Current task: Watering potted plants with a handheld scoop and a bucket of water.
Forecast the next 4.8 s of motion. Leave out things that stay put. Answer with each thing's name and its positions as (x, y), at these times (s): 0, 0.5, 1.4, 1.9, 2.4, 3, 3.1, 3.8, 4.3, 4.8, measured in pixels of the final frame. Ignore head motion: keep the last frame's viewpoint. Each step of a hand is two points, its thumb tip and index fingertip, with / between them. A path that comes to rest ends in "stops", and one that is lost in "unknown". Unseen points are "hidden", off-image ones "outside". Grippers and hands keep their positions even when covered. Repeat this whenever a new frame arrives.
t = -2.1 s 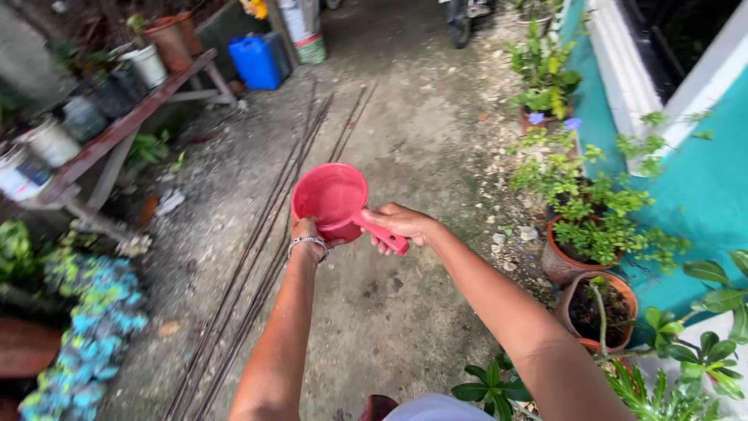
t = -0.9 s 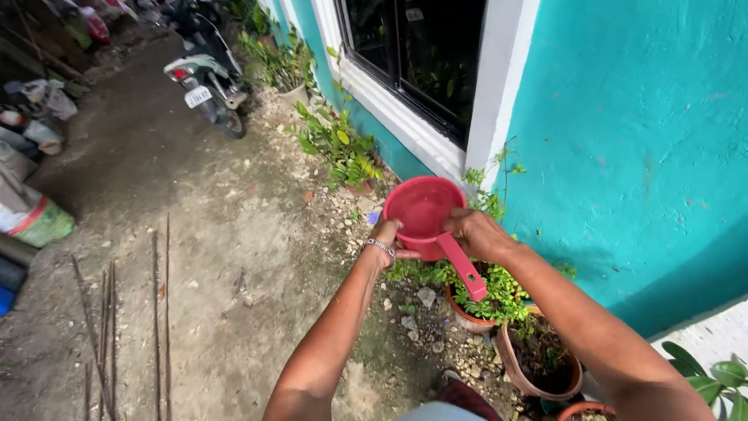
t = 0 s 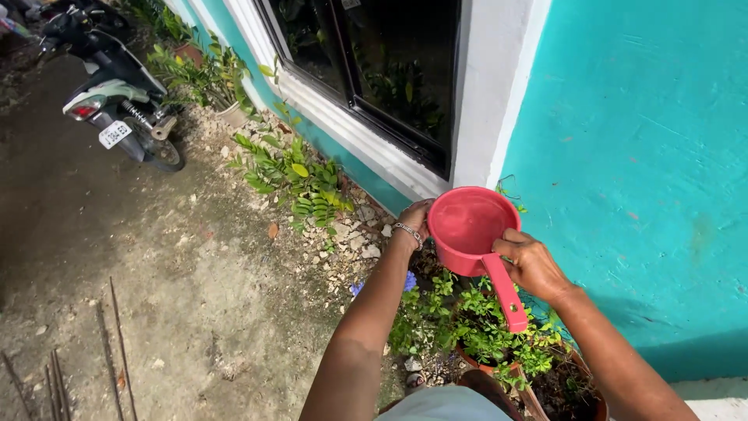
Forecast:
red plastic water scoop: (473, 232) (486, 206) (474, 209) (476, 209) (470, 213) (411, 195) (397, 187) (350, 162) (345, 158) (342, 166)
left hand: (435, 201)/(437, 201) (437, 190)/(440, 188) (423, 186)/(427, 185) (427, 189)/(431, 185) (410, 215)/(400, 197) (341, 204)/(346, 203) (329, 198)/(338, 195) (322, 170)/(327, 165) (345, 160)/(346, 157) (323, 160)/(332, 163)
right hand: (500, 263)/(491, 255) (515, 226)/(507, 216) (501, 225)/(494, 215) (502, 230)/(496, 222) (494, 233)/(488, 224) (436, 216)/(433, 206) (422, 203)/(417, 193) (374, 169)/(361, 161) (364, 164)/(352, 156) (347, 163)/(340, 156)

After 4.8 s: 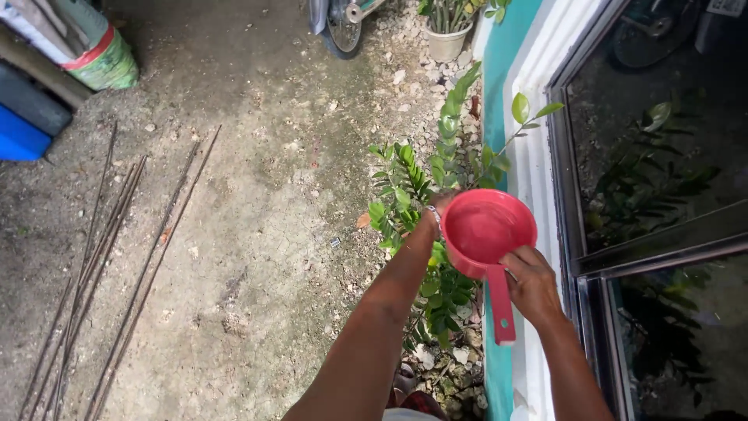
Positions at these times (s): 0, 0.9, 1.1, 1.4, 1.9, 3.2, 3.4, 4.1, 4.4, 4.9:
red plastic water scoop: (487, 234) (466, 233) (453, 229) (430, 228) (419, 222) (416, 207) (417, 212) (405, 202) (391, 188) (378, 165)
left hand: (465, 184)/(473, 191) (436, 231)/(434, 210) (430, 226)/(430, 207) (411, 219)/(419, 200) (392, 220)/(393, 194) (387, 204)/(391, 175) (390, 205)/(396, 178) (377, 203)/(376, 179) (362, 189)/(364, 167) (345, 167)/(349, 143)
right hand: (504, 272)/(502, 259) (451, 231)/(449, 232) (472, 183)/(467, 199) (452, 216)/(458, 237) (449, 222)/(446, 222) (441, 214)/(441, 219) (436, 223)/(436, 219) (440, 218)/(436, 226) (434, 188)/(414, 210) (419, 192)/(421, 166)

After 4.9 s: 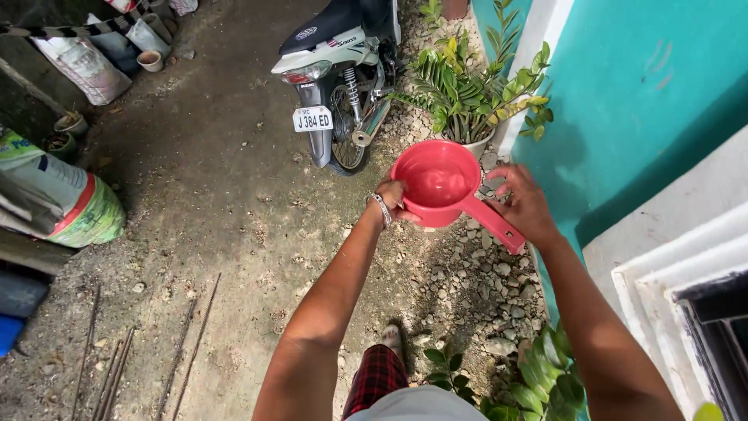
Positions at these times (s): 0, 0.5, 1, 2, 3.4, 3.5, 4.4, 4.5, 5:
red plastic water scoop: (437, 184) (451, 166) (515, 130) (504, 92) (502, 99) (504, 100) (507, 107) (508, 107) (515, 103)
left hand: (407, 186)/(407, 166) (421, 156)/(422, 147) (454, 121)/(460, 127) (476, 94)/(477, 100) (478, 116)/(489, 116) (476, 118)/(486, 116) (472, 144)/(471, 139) (474, 135)/(475, 133) (474, 135)/(477, 139)
right hand: (487, 203)/(489, 177) (487, 195)/(466, 179) (532, 159)/(540, 143) (521, 108)/(520, 96) (512, 115)/(510, 108) (515, 116)/(512, 108) (519, 123)/(516, 115) (524, 124)/(520, 114) (522, 122)/(527, 111)

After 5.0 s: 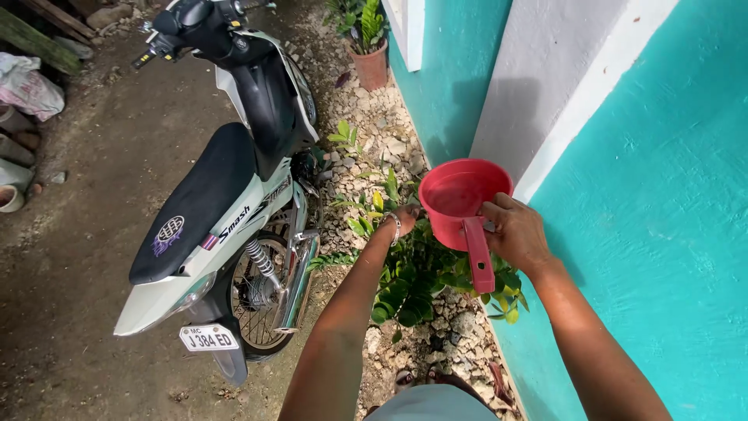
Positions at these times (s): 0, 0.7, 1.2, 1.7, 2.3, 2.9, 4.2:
red plastic water scoop: (464, 205) (455, 213) (435, 202) (440, 203) (413, 207) (387, 191) (388, 128)
left hand: (420, 208)/(424, 209) (396, 221)/(405, 206) (386, 201)/(392, 196) (382, 194)/(388, 196) (373, 188)/(379, 186) (374, 171)/(378, 173) (310, 175)/(315, 177)
right hand: (477, 228)/(481, 215) (464, 230)/(473, 222) (449, 219)/(453, 210) (455, 217)/(457, 202) (433, 228)/(432, 217) (404, 211)/(401, 199) (379, 125)/(384, 112)

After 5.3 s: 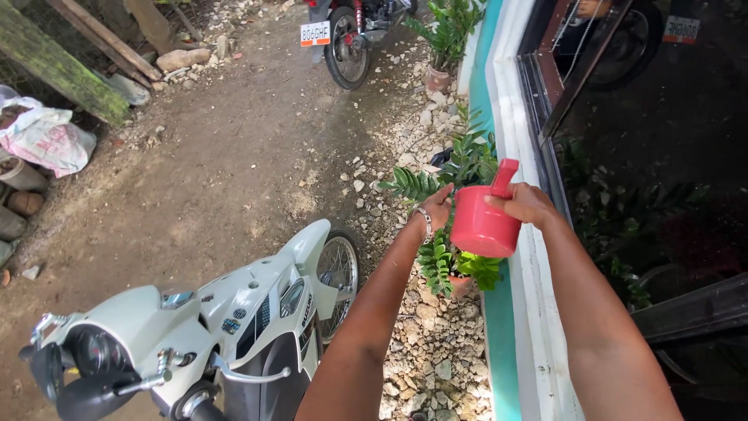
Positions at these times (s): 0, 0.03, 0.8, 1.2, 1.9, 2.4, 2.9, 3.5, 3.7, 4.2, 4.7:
red plastic water scoop: (486, 220) (485, 218) (463, 176) (431, 147) (300, 83) (217, 114) (159, 243) outside outside outside outside
left hand: (450, 200)/(453, 186) (452, 198)/(455, 184) (459, 194)/(461, 170) (465, 170)/(450, 145) (321, 145)/(284, 133) (229, 180)/(190, 184) (180, 314)/(139, 345) outside outside outside outside
right hand: (485, 202)/(492, 201) (485, 199)/(492, 200) (496, 155)/(483, 171) (438, 138)/(444, 134) (310, 99)/(313, 83) (228, 130)/(228, 108) (175, 246)/(165, 232) outside outside outside outside

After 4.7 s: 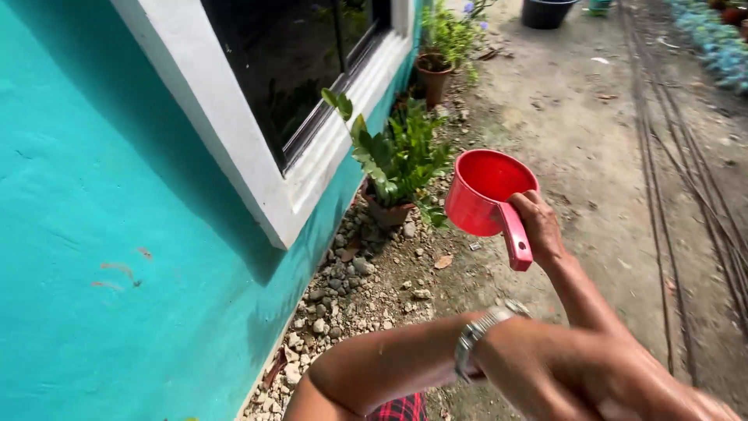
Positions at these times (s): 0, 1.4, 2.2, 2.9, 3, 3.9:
red plastic water scoop: (490, 194) (539, 129) (579, 71) (621, 21) (622, 16) outside
left hand: (605, 363)/(641, 357) (491, 107)/(488, 71) (510, 66)/(503, 39) (594, 34)/(585, 26) (590, 34)/(583, 22) (626, 9)/outside
right hand: (506, 219)/(507, 209) (541, 145)/(543, 137) (583, 83)/(583, 81) (633, 30)/(633, 19) (636, 22)/(636, 11) outside/(653, 3)

